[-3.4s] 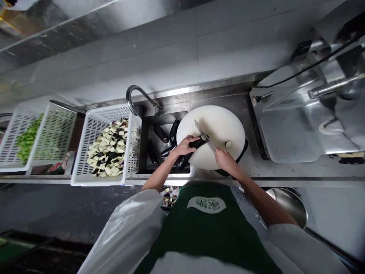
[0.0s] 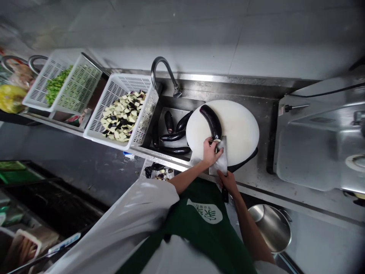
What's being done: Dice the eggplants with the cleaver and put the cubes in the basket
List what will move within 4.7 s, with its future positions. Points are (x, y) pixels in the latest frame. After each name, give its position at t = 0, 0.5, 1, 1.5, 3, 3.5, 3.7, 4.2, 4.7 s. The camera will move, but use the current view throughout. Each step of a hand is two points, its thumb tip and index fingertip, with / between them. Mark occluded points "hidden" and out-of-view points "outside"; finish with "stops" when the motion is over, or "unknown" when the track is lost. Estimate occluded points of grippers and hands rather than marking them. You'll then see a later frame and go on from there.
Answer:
steel cleaver: (220, 158) (224, 167) (192, 168) (170, 166) (242, 146) (229, 143) (237, 141) (234, 131) (208, 112)
large purple eggplant: (212, 120) (212, 120) (212, 120) (212, 120) (216, 144) (214, 143) (214, 144) (205, 144) (205, 144)
eggplant end trimmings: (217, 146) (229, 144) (181, 156) (140, 182) hidden hidden hidden hidden hidden
left hand: (223, 149)/(219, 143) (234, 151)/(235, 144) (186, 156)/(185, 153) (139, 178)/(140, 176) (210, 144)/(219, 140) (214, 140)/(216, 140) (214, 136)/(215, 137) (194, 138)/(196, 139) (167, 137)/(169, 143)
right hand: (217, 170)/(222, 177) (220, 171)/(225, 178) (193, 177)/(200, 179) (183, 176)/(185, 177) (245, 166)/(245, 169) (234, 161)/(233, 165) (239, 161)/(239, 164) (235, 149)/(241, 143) (217, 125)/(218, 118)

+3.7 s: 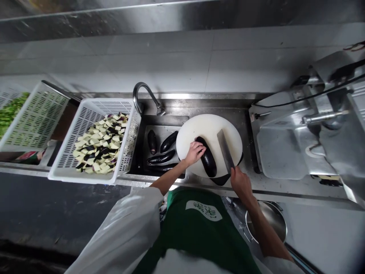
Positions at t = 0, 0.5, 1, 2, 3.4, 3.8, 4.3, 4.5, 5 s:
steel cleaver: (226, 151) (222, 142) (195, 127) (235, 151) (229, 152) hidden hidden hidden (232, 156)
large purple eggplant: (206, 157) (198, 159) stops
dark purple eggplant: (169, 142) (169, 142) (169, 142) (169, 142) (169, 142) (166, 135) (161, 136) stops
left hand: (205, 150)/(206, 150) (187, 155)/(189, 155) (158, 158)/(161, 163) (172, 128)/(172, 126) unknown
right hand: (232, 170)/(233, 172) (227, 159)/(230, 152) (206, 138)/(205, 131) (239, 169)/(243, 164) (225, 171)/(236, 165) unknown

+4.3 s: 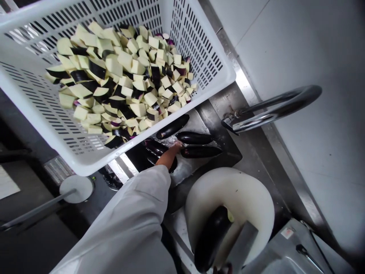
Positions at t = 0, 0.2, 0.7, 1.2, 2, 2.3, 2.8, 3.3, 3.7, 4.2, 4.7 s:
steel cleaver: hidden hidden (238, 257) (249, 263) (236, 261) outside (234, 239) (225, 255) (223, 248) (218, 260) (223, 263)
large purple eggplant: (212, 238) (212, 238) (212, 238) (219, 252) (227, 257) (223, 251) (221, 243) (221, 245) (220, 244) (222, 245) (224, 248)

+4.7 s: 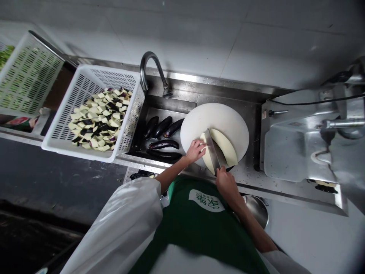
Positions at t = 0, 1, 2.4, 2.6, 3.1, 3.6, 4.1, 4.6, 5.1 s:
steel cleaver: (213, 152) (219, 160) (227, 149) (228, 147) (230, 155) (226, 154) (230, 159) (214, 156) (212, 153)
left hand: (205, 149)/(207, 147) (206, 148)/(208, 142) (218, 143)/(218, 139) (219, 142)/(218, 138) (220, 146)/(218, 139) (218, 146)/(217, 140) (208, 155)/(209, 150) (208, 151)/(208, 151) (208, 151)/(208, 151)
right hand: (218, 171)/(218, 173) (232, 182)/(234, 188) unknown

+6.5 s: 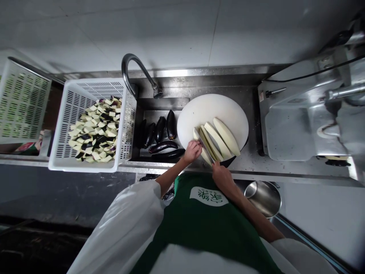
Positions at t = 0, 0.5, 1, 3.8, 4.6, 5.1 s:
steel cleaver: (205, 147) (212, 131) (245, 138) (218, 136) (195, 128) (198, 131)
large purple eggplant: (216, 142) (214, 142) (214, 140) (194, 143) (196, 141) (200, 139)
left hand: (201, 148)/(202, 148) (202, 147)/(202, 145) (212, 147)/(211, 134) (157, 166)/(158, 165) (199, 150)/(195, 143) (200, 149)/(198, 142)
right hand: (212, 164)/(213, 166) (220, 152)/(221, 155) (245, 160)/(244, 163) (229, 155)/(230, 157) (207, 140)/(210, 141) (210, 145)/(213, 145)

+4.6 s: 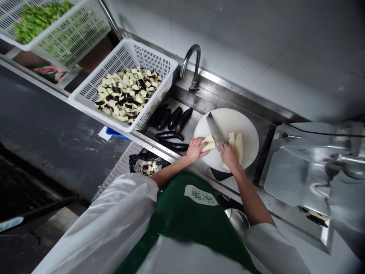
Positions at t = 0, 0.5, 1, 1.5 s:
steel cleaver: (215, 131) (216, 136) (209, 134) (241, 153)
large purple eggplant: (211, 142) (213, 143) (217, 142) (221, 139)
left hand: (209, 151)/(208, 144) (210, 151)/(211, 145) (208, 150)/(208, 144) (213, 148)/(215, 136)
right hand: (221, 147)/(222, 149) (221, 151)/(222, 154) (214, 149)/(214, 152) (237, 169)/(237, 179)

